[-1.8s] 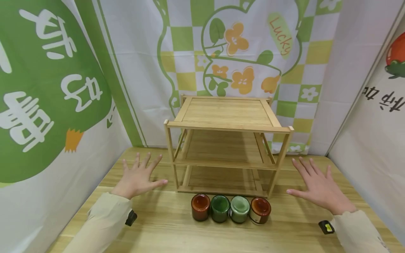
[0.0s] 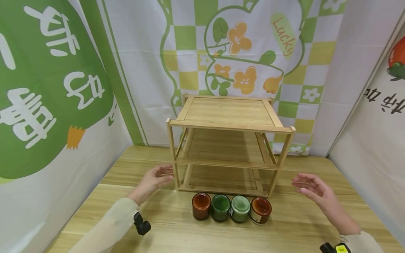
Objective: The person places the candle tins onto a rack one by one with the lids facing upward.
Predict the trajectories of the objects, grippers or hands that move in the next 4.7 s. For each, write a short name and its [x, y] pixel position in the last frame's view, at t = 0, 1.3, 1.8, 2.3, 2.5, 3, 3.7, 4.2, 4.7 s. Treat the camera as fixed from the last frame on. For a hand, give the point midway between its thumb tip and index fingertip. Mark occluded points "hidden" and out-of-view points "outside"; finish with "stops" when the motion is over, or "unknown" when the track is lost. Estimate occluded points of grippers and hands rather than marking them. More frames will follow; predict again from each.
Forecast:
right hand: [291, 181] [290, 183] [283, 185] [269, 192] [263, 196] [257, 204] [255, 208] stops

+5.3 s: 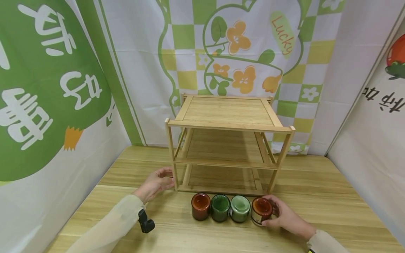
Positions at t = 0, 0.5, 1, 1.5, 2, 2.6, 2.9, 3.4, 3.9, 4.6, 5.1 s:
amber candle jar with silver lid: [261, 211] [265, 208] [266, 204] [267, 202] [267, 200] [266, 199] [266, 199] [264, 196] [263, 191] [262, 186] [264, 184]
right hand: [255, 209] [256, 204] [257, 200] [258, 197] [258, 196] [259, 193] [259, 194] [258, 191] [256, 186] [256, 180] [256, 179]

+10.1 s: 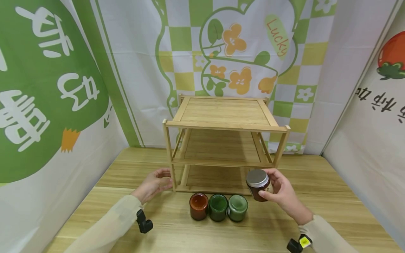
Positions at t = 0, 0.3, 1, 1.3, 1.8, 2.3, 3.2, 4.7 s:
amber candle jar with silver lid: [259, 185] [258, 184] [261, 176] [261, 169] [259, 152] [254, 132] [230, 103] [197, 96]
right hand: [253, 181] [253, 180] [255, 172] [255, 165] [253, 150] [248, 129] [226, 100] [194, 92]

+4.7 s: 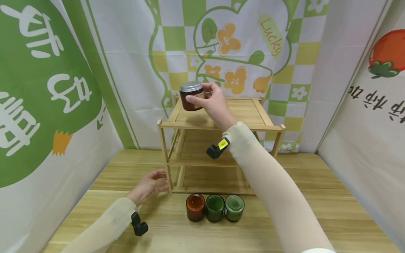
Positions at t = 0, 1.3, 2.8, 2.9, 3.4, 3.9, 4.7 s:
amber candle jar with silver lid: [192, 96] [188, 99] [187, 107] stops
right hand: [189, 92] [185, 96] [184, 105] [184, 105] [185, 106] [186, 102] [223, 109]

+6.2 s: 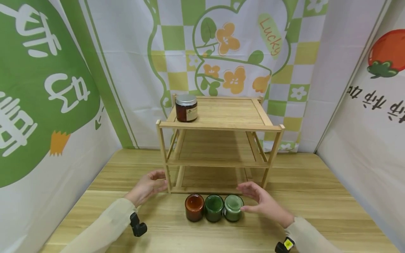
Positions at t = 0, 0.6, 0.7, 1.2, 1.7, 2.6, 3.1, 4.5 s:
light green candle jar: [233, 208] [233, 208] [233, 208] [233, 208] [233, 208] [234, 208] [234, 208] [239, 202]
right hand: [233, 195] [231, 199] [230, 200] [229, 203] [228, 205] [226, 205] [227, 204] [232, 198]

